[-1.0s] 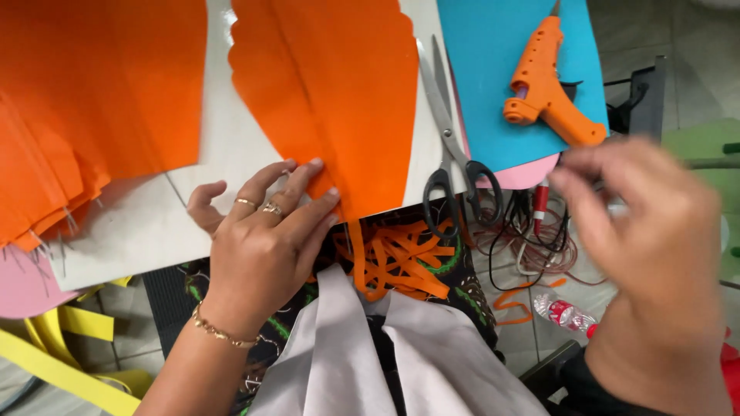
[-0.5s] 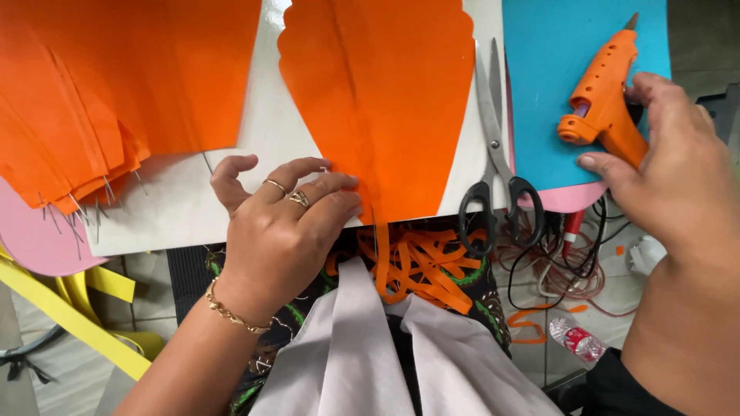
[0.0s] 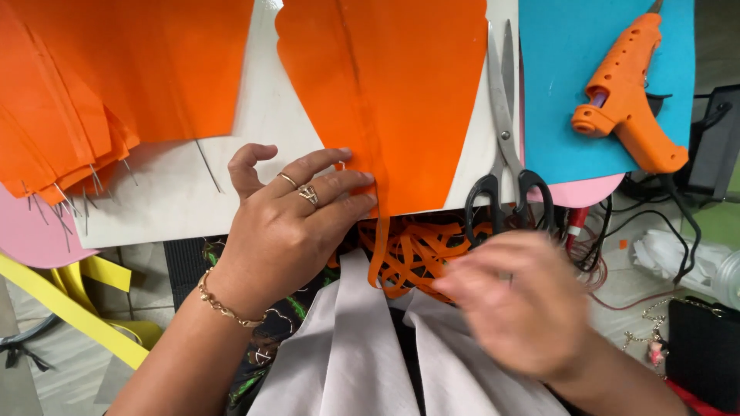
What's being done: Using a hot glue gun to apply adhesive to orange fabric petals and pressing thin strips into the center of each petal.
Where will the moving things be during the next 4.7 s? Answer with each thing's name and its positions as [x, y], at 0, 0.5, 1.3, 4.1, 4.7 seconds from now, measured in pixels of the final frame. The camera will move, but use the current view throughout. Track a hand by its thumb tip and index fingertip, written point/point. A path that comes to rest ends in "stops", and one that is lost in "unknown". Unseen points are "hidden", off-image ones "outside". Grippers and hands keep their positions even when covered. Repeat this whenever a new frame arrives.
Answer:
orange hot glue gun: [624, 98] [624, 98] [624, 98] [624, 98] [653, 83]
thin orange fabric strip: [375, 139] [371, 140] [370, 137] [359, 16] [359, 16]
left hand: [348, 185]/[365, 207] [353, 192]/[365, 203] [349, 193]/[367, 193] [380, 220]/[385, 195] [377, 215]/[376, 195]
right hand: [438, 283]/[447, 271] [386, 252]/[382, 248] [381, 255]/[375, 247] outside [642, 138]/[695, 83]

